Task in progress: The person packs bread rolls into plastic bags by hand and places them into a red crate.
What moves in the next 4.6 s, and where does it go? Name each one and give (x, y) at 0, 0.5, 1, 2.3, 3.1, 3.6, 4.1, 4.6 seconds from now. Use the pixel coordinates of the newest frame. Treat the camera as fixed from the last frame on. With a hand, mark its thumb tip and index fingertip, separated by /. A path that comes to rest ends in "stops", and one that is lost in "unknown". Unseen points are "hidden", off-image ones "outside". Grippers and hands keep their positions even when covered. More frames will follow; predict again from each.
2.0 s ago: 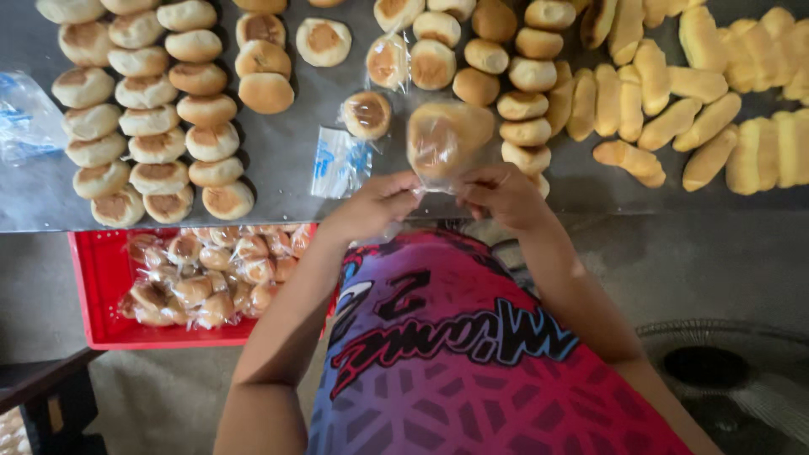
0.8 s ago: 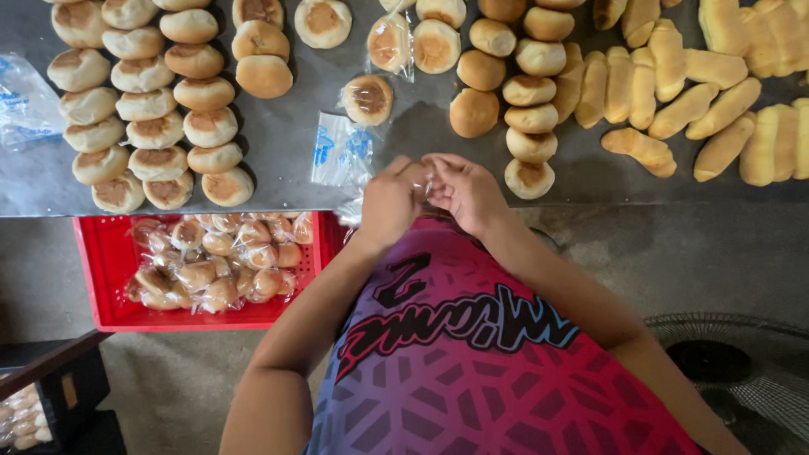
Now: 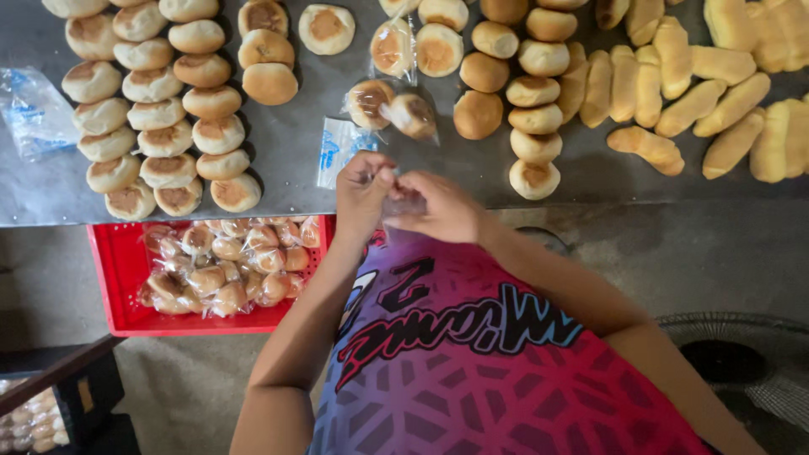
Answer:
golden round bread roll: (478, 115) (478, 115) (478, 115) (467, 114) (437, 165) (442, 199) (468, 141) (439, 213)
clear plastic bags: (398, 215) (420, 209) (423, 204) (405, 168) (366, 203) hidden hidden hidden
left hand: (397, 179)/(397, 168) (416, 170)/(417, 142) (418, 192)/(418, 186) (374, 186)/(379, 154) (428, 191)/(433, 137) (422, 193)/(404, 173) (420, 168)/(424, 160) (420, 179)/(429, 184)
right hand: (400, 210)/(400, 177) (434, 173)/(427, 178) (451, 166)/(449, 170) (434, 153)/(446, 118) (442, 189)/(442, 162) (449, 181)/(466, 179) (470, 155)/(468, 155) (470, 174)/(463, 177)

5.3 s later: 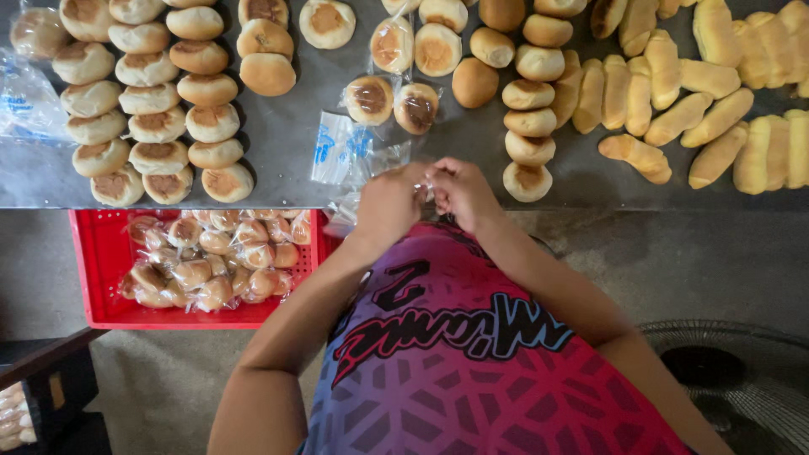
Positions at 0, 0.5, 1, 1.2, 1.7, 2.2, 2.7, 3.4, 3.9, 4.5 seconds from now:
golden round bread roll: (440, 218) (440, 225) (482, 135) stops
clear plastic bags: (344, 215) (352, 212) (400, 216) (403, 211) (400, 215) (415, 218) (421, 192) (432, 204) (432, 173) (407, 180)
left hand: (421, 194)/(427, 155) (434, 197)/(437, 191) (404, 161)/(403, 154) (404, 169)/(391, 158) (432, 173)/(412, 158) (415, 187)/(416, 153) (406, 185)/(407, 184) (418, 221)/(425, 183) (429, 178)/(423, 180) (391, 198)/(402, 181)
right hand: (429, 175)/(428, 172) (438, 202)/(433, 185) (402, 209)/(406, 199) (413, 198)/(416, 189) (417, 202)/(407, 186) (421, 186)/(413, 185) (457, 167)/(464, 165) (439, 179)/(439, 185) (438, 178)/(438, 165) (430, 175)/(430, 156)

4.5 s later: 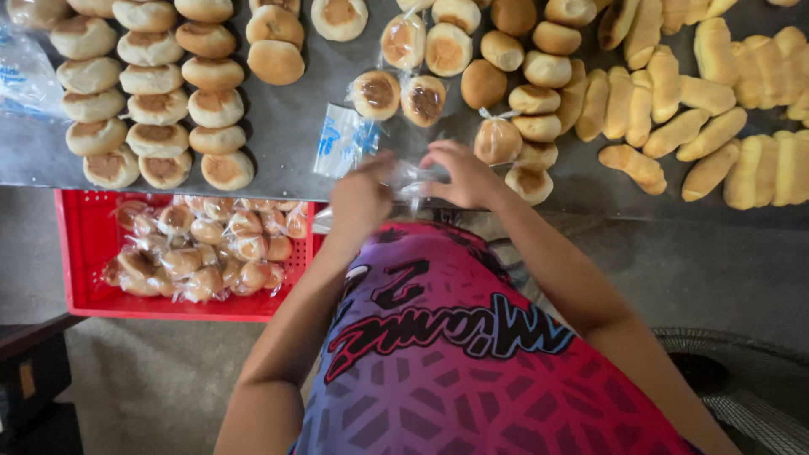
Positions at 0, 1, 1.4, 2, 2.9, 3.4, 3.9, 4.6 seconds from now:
golden round bread roll: (484, 83) (471, 123) (469, 146) (452, 181) (432, 120) (453, 222) (409, 227) (418, 234)
clear plastic bags: (407, 183) (418, 170) (429, 183) (417, 228) (345, 199) (409, 234) (380, 251) (338, 231)
left hand: (390, 200)/(402, 184) (400, 180)/(410, 146) (411, 184)/(421, 160) (437, 199)/(448, 149) (421, 186)/(413, 181) (420, 183)/(426, 193) (432, 203)/(442, 163) (414, 208)/(409, 201)
right hand: (430, 180)/(431, 160) (467, 142)/(499, 105) (463, 157)/(492, 119) (441, 194)/(452, 163) (466, 176)/(463, 167) (463, 181)/(453, 181) (415, 187)/(415, 182) (416, 194)/(412, 197)

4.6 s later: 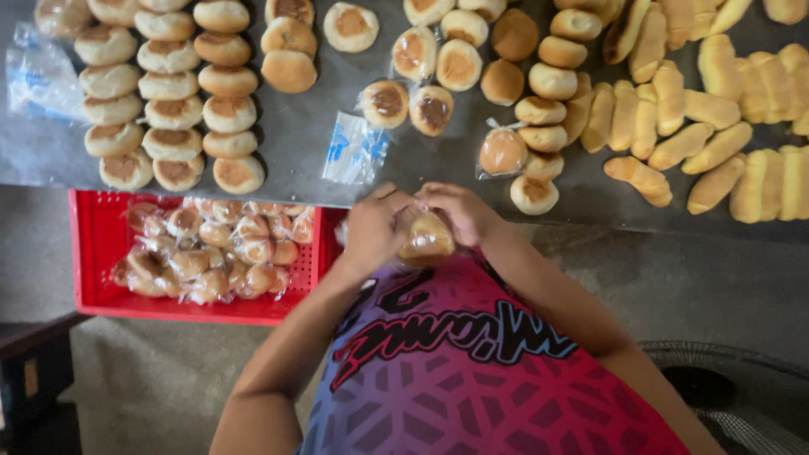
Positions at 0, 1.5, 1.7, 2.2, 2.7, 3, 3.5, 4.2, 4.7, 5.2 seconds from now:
golden round bread roll: (425, 238) (395, 153) stops
golden round bread roll: (502, 83) (502, 83) (502, 83) (502, 83) (502, 83) (502, 83) (491, 74) (500, 125) (435, 178) (447, 219)
clear plastic bags: (346, 233) (435, 204) (435, 204) (442, 205) (431, 207) (429, 179) (411, 181) (418, 181) (411, 229) (426, 238)
left hand: (421, 212)/(417, 205) (429, 189)/(424, 184) (421, 199)/(422, 197) (434, 204)/(423, 209) (445, 198)/(427, 197) (403, 177)/(391, 179) (382, 188)/(394, 158) (403, 194)/(414, 160) (427, 196)/(428, 150) (423, 213)/(421, 192)
right hand: (423, 198)/(419, 201) (468, 161)/(463, 173) (464, 168)/(465, 175) (460, 173)/(462, 177) (440, 190)/(434, 180) (450, 182)/(443, 168) (473, 92)/(490, 64) (507, 136)/(504, 111) (432, 203)/(438, 166) (452, 195)/(472, 195)

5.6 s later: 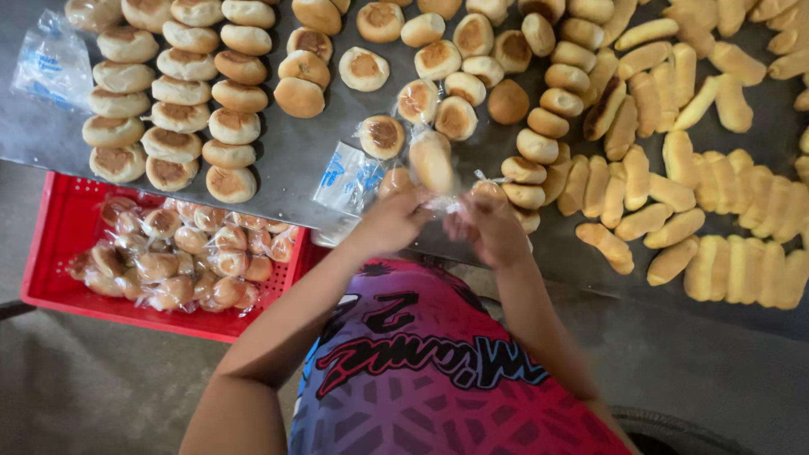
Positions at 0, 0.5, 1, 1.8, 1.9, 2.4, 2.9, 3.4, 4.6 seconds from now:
golden round bread roll: (432, 162) (427, 245) (416, 249) (420, 231) (426, 190) (435, 195) (435, 195) (435, 195) hidden
pale round bread roll with browned top: (455, 118) (455, 118) (455, 118) (455, 118) (455, 118) (455, 118) (455, 118) (455, 118) (410, 175)
clear plastic bags: (426, 270) (441, 281) (335, 238) (328, 249) (363, 270) (398, 245) (421, 238) (423, 204) (390, 237)
left hand: (420, 215)/(417, 203) (421, 203)/(429, 212) (414, 232)/(423, 181) (403, 226)/(403, 219) (404, 234)/(393, 209) (416, 197)/(410, 185) (416, 221)/(413, 218) (409, 221)/(403, 210) (397, 199)/(400, 174)
right hand: (449, 225)/(447, 226) (458, 219)/(451, 219) (420, 215)/(419, 210) (429, 205)/(422, 208) (432, 201)/(430, 198) (406, 233)/(408, 236) (461, 203)/(457, 209) (439, 209)/(432, 204) (421, 202)/(441, 171)

